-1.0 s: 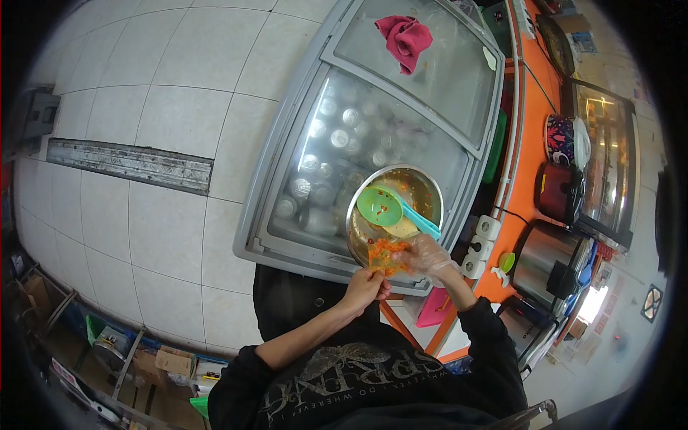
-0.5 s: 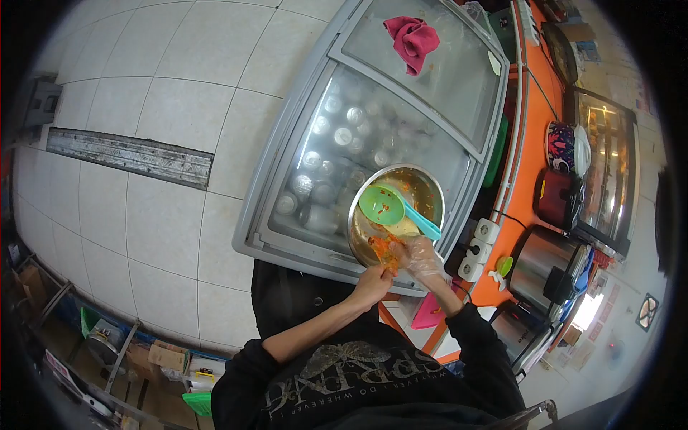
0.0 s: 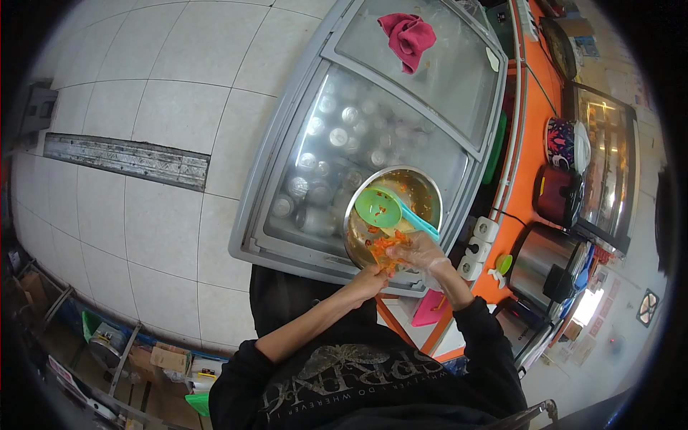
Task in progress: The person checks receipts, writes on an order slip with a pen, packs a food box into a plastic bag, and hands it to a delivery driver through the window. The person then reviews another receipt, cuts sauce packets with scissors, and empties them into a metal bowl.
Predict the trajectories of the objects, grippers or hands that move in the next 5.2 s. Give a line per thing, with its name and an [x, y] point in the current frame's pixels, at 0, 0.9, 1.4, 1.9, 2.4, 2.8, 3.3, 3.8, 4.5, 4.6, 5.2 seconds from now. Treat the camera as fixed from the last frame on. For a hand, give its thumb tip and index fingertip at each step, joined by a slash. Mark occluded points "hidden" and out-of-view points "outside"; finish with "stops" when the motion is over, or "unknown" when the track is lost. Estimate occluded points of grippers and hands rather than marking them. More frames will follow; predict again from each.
clear packet of orange sauce: [387, 252] [390, 252] [385, 250] [388, 248] [385, 251] [381, 255] [381, 256] [381, 256] [391, 261] [353, 264] hidden
left hand: [391, 266]/[394, 277] [388, 260]/[393, 275] [386, 260]/[389, 272] [384, 256]/[387, 264] [376, 258]/[381, 267] [384, 261]/[383, 272] [388, 262]/[386, 276] [384, 257]/[383, 270] [210, 276]/[212, 258] [152, 281]/[148, 259] unknown
right hand: [386, 248]/[389, 246] [383, 251]/[384, 252] [375, 246]/[381, 241] [377, 244]/[380, 242] [383, 243]/[391, 243] [385, 247]/[391, 242] [384, 252]/[386, 241] [395, 252]/[402, 254] [402, 253]/[410, 249] [376, 257]/[382, 250] unknown

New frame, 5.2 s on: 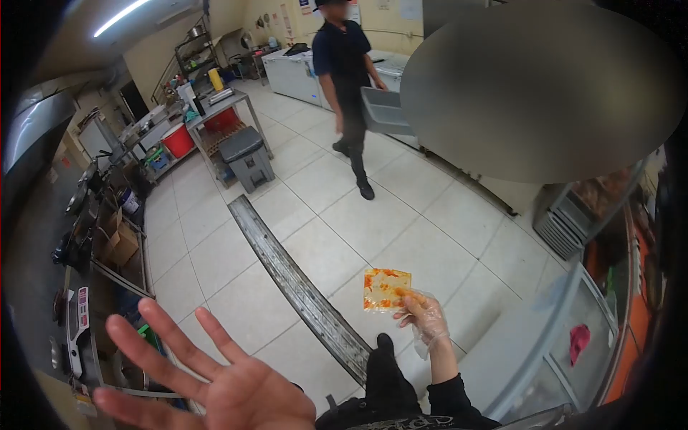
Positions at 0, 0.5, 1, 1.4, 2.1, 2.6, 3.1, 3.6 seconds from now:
clear packet of orange sauce: [387, 289] [281, 160] [251, 119] [229, 105] [226, 129] hidden hidden hidden
left hand: outside/[100, 364] [220, 237]/[200, 238] [208, 150]/[196, 154] [196, 150]/[187, 157] [204, 135]/[197, 140] [233, 144]/[232, 147] [247, 195]/[259, 196] [385, 289]/[400, 282]
right hand: [406, 292]/[399, 290] [291, 153]/[287, 160] [255, 114]/[256, 118] [232, 100]/[233, 103] [227, 127]/[228, 129] [202, 136]/[205, 145] [190, 179]/[200, 194] [276, 420]/outside

